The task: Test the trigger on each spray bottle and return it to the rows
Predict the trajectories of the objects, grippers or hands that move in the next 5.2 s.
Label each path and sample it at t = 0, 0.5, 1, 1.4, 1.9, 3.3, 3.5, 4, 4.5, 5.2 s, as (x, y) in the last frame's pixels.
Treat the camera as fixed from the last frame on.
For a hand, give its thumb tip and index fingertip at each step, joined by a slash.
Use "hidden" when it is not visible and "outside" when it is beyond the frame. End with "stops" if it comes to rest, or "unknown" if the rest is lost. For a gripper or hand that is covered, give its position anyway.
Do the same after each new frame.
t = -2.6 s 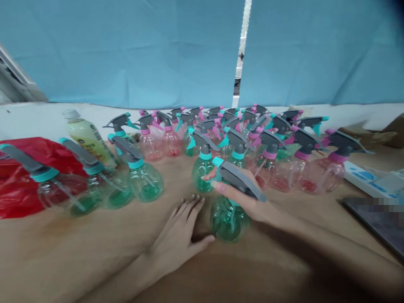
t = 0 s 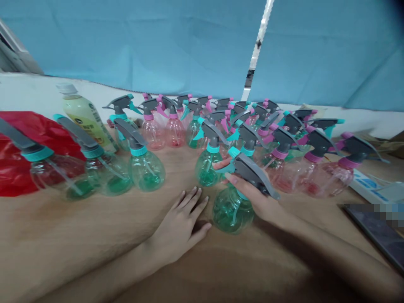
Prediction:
green spray bottle with grey and teal trigger: (236, 196) (237, 197) (242, 205) (239, 202) stops
right hand: (227, 177)/(219, 165) (228, 175)/(228, 179) (235, 179)/(236, 192) (227, 183)/(222, 176) (227, 189)/(222, 174) (229, 183)/(223, 182) (232, 183)/(226, 186) (227, 183)/(222, 178) (227, 183)/(219, 175) (226, 184)/(219, 175)

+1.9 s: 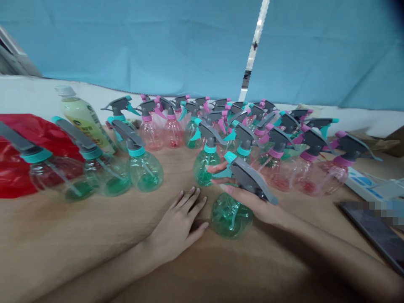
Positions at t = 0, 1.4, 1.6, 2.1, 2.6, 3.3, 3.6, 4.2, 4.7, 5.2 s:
right hand: (223, 188)/(218, 174) (224, 182)/(219, 182) (227, 183)/(222, 186) (223, 182)/(218, 178) (222, 183)/(215, 174) (222, 183)/(215, 175) (222, 183)/(215, 174) (221, 183)/(215, 175) (222, 183)/(218, 180) (224, 178)/(222, 187)

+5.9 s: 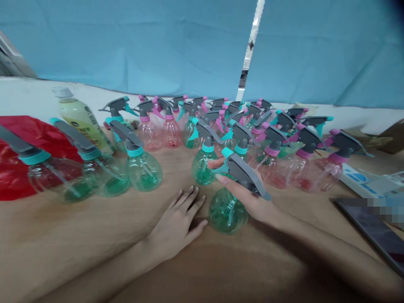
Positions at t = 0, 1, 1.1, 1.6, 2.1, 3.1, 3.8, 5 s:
green spray bottle with grey and teal trigger: (230, 196) (230, 197) (231, 197) (232, 198) (233, 198) (230, 198) (175, 171) (174, 161)
right hand: (220, 178)/(213, 168) (220, 180)/(215, 170) (220, 179)/(215, 171) (221, 175)/(220, 181) (222, 177)/(217, 177) (231, 215)/(233, 187) (162, 178)/(173, 160) (217, 176)/(215, 167)

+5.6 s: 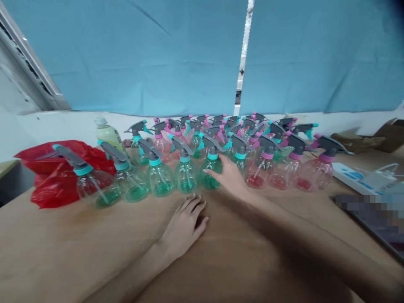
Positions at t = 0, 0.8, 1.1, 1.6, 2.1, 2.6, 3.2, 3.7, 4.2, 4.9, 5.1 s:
green spray bottle with grey and teal trigger: (213, 165) (214, 207) (220, 211) (229, 205) (245, 191) stops
left hand: (205, 217)/(206, 204) (220, 231)/(206, 192) (226, 238)/(216, 197) (236, 238)/(223, 192) (217, 227)/(216, 199) unknown
right hand: (206, 169)/(214, 154) (210, 220)/(216, 195) (207, 211)/(212, 192) (213, 187)/(211, 183) (234, 173)/(230, 172) (233, 175)/(231, 174) (235, 171)/(236, 178) (235, 170)/(232, 174) (234, 174)/(229, 167) (233, 176)/(229, 166) (232, 177)/(228, 165)

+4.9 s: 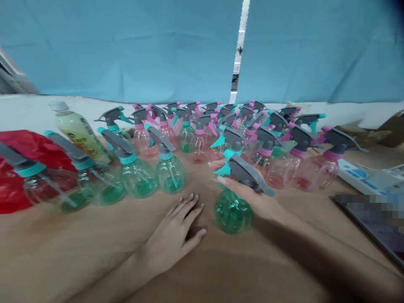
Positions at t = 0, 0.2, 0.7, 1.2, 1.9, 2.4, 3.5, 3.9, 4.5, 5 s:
right hand: (221, 182)/(216, 168) (220, 183)/(215, 166) (223, 183)/(215, 162) (224, 183)/(214, 166) (226, 183)/(215, 166) (225, 185)/(211, 167) (216, 174)/(217, 182) (218, 179)/(210, 171) (218, 183)/(208, 169) (218, 180)/(210, 163)

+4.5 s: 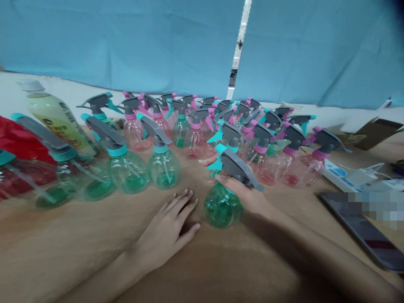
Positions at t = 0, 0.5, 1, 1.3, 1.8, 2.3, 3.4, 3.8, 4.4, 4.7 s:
right hand: (215, 178)/(205, 164) (216, 176)/(207, 158) (217, 177)/(206, 163) (219, 178)/(208, 169) (217, 180)/(207, 158) (214, 176)/(207, 165) (213, 176)/(207, 161) (215, 176)/(208, 156) (219, 179)/(214, 179) (218, 179)/(211, 170)

